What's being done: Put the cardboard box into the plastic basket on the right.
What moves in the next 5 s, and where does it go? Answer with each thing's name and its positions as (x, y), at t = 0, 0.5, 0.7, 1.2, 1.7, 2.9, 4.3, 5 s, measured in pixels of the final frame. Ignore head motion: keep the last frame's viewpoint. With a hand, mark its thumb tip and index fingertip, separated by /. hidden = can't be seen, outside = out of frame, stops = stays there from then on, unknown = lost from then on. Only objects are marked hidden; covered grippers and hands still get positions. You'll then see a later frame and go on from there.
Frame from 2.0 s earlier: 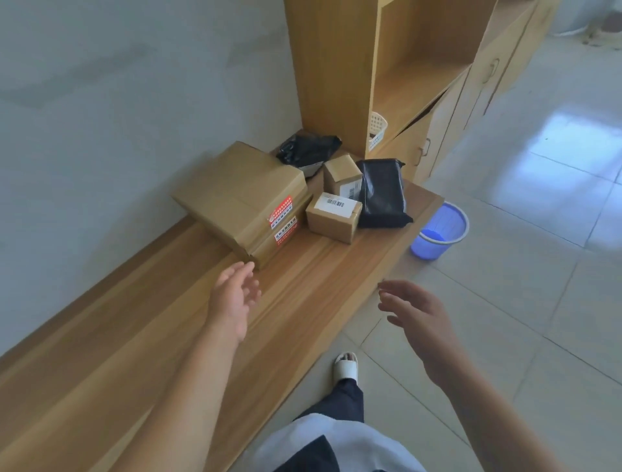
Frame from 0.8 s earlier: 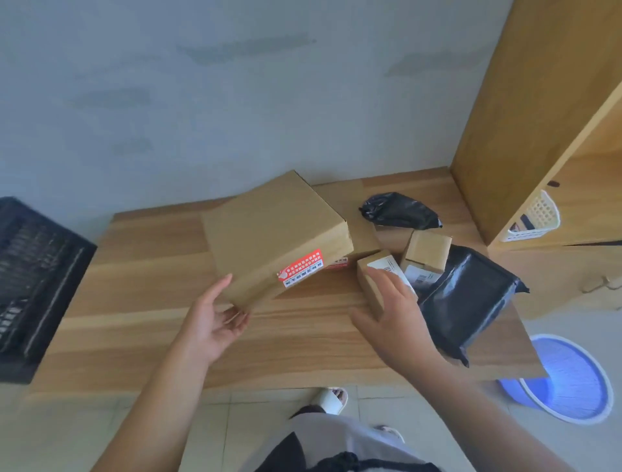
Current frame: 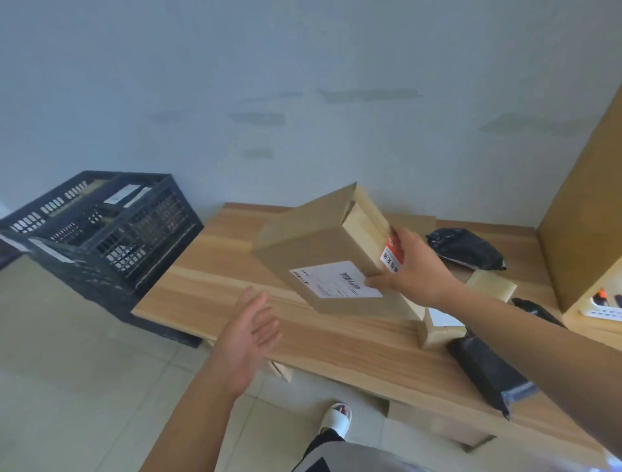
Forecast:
large flat cardboard box with torn white mark: (335, 255) (401, 263) (422, 254) (410, 262) (458, 319) (312, 380) outside outside
left hand: (267, 299)/(259, 289) (320, 297)/(313, 267) (358, 307)/(327, 271) (360, 304)/(338, 263) (380, 334)/(368, 277) (219, 426)/(220, 362) outside outside
right hand: (365, 284)/(380, 243) (480, 280)/(452, 260) (487, 290)/(463, 273) (491, 329)/(473, 315) (580, 377)/(547, 337) (394, 372)/(378, 356) outside outside

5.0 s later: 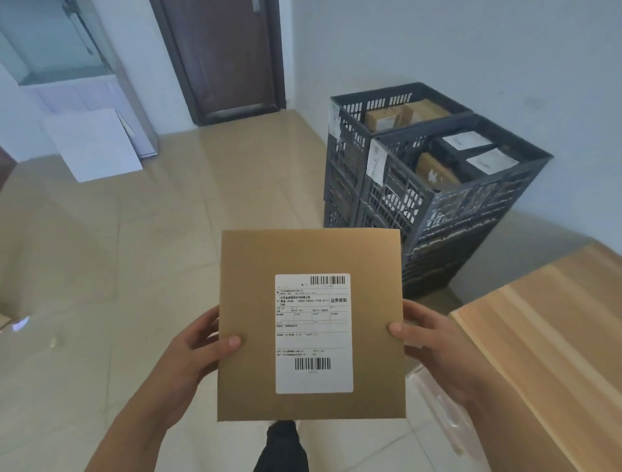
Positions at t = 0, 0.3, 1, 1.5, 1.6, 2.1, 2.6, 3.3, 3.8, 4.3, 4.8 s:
large flat cardboard box with torn white mark: (311, 324) (311, 257) (356, 177) (421, 119) (445, 115) (450, 155) (418, 199) (417, 201) (421, 199) (431, 195) (427, 201)
left hand: (244, 347)/(242, 307) (244, 227)/(254, 214) (329, 128)/(330, 124) (381, 71)/(387, 64) (396, 69)/(405, 62) (420, 73)/(432, 94) (414, 125)/(413, 138) (396, 153)/(415, 139) (398, 153)/(418, 139) (403, 151)/(422, 139) (411, 149)/(422, 141)
right hand: (386, 327)/(379, 299) (355, 238)/(359, 223) (401, 129)/(397, 141) (476, 72)/(455, 82) (491, 70)/(477, 76) (482, 105)/(473, 111) (441, 166)/(457, 177) (428, 167)/(458, 170) (431, 166)/(461, 168) (429, 163)/(458, 168) (440, 170)/(465, 157)

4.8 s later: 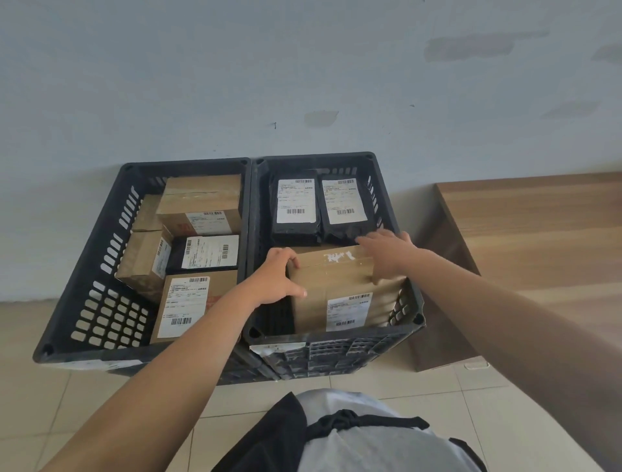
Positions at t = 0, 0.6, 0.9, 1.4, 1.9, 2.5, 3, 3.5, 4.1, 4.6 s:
large flat cardboard box with torn white mark: (340, 290) (331, 265) (331, 263) (341, 260) (340, 254) stops
left hand: (307, 294)/(301, 269) (300, 270)/(300, 227) (304, 274)/(294, 224) (309, 275)/(314, 258) (397, 313)/(407, 307) outside outside outside outside outside
right hand: (372, 284)/(357, 237) (364, 262)/(356, 228) (369, 268)/(362, 221) (359, 282)/(365, 260) (464, 338)/(466, 324) outside outside outside outside outside

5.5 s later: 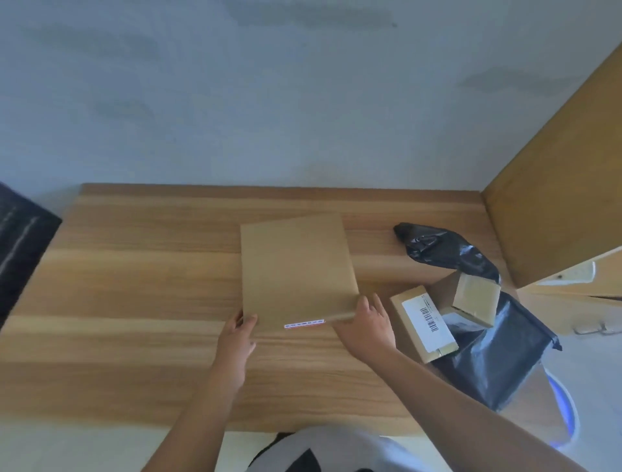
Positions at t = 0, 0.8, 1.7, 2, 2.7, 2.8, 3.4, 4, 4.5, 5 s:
large flat cardboard box: (297, 272) (312, 359) (326, 392) (319, 394) (366, 311) (375, 311) (430, 387) outside outside outside
left hand: (255, 318)/(248, 309) (252, 390)/(225, 365) (344, 410)/(322, 323) (340, 413)/(311, 322) outside/(372, 463) (393, 469)/(379, 423) outside outside unknown
right hand: (341, 320)/(360, 298) (362, 327)/(360, 285) (382, 378)/(377, 343) (415, 396)/(428, 336) (558, 462)/(481, 322) (554, 465)/(501, 331) outside/(552, 374) outside outside outside

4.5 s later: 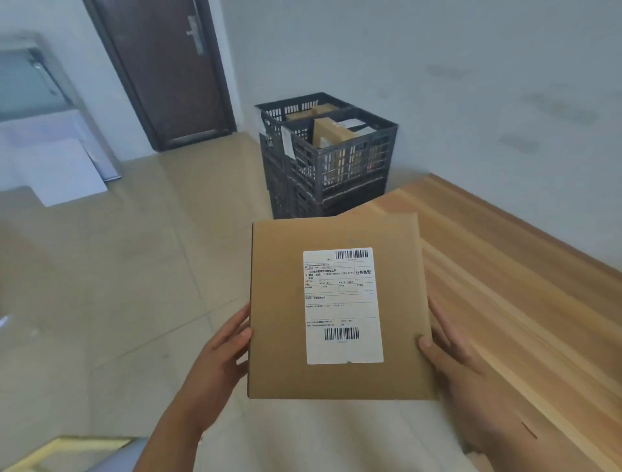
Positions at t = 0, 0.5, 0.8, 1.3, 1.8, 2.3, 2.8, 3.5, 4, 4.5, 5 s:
large flat cardboard box: (340, 308) (270, 254) (249, 200) (240, 177) (256, 122) (297, 90) (311, 96) (314, 135) (313, 133) (314, 138) (312, 138)
left hand: (250, 327)/(260, 300) (198, 277)/(207, 257) (185, 214)/(192, 198) (192, 183)/(197, 171) (220, 127)/(226, 118) (276, 86)/(280, 76) (292, 78)/(299, 86) (305, 126)/(308, 131) (309, 123)/(316, 119) (325, 127)/(339, 123) (323, 126)/(336, 126)
right hand: (415, 341)/(422, 297) (320, 261)/(326, 236) (295, 206)/(296, 187) (274, 174)/(274, 168) (280, 111)/(279, 116) (323, 84)/(320, 90) (333, 94)/(334, 103) (325, 138)/(338, 137) (318, 140)/(337, 129) (316, 146)/(333, 136) (317, 145)/(331, 136)

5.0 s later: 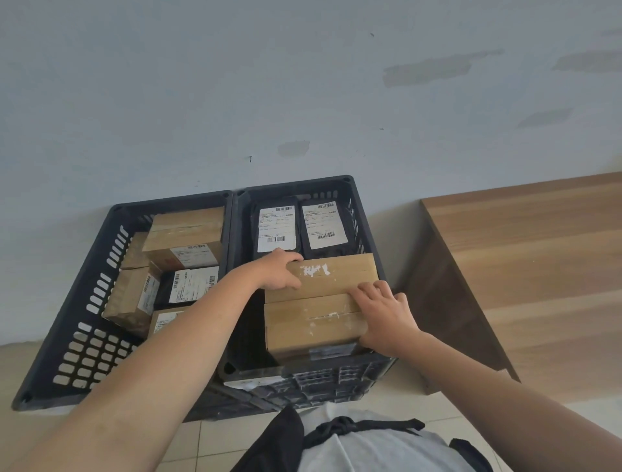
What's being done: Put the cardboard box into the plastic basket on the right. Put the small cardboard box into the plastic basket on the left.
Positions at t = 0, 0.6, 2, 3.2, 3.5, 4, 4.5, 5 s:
left hand: (300, 286)/(302, 258) (320, 285)/(309, 256) (544, 419)/(538, 399) outside outside outside outside outside
right hand: (360, 332)/(348, 289) (334, 326)/(350, 281) outside/(605, 436) outside outside outside outside outside

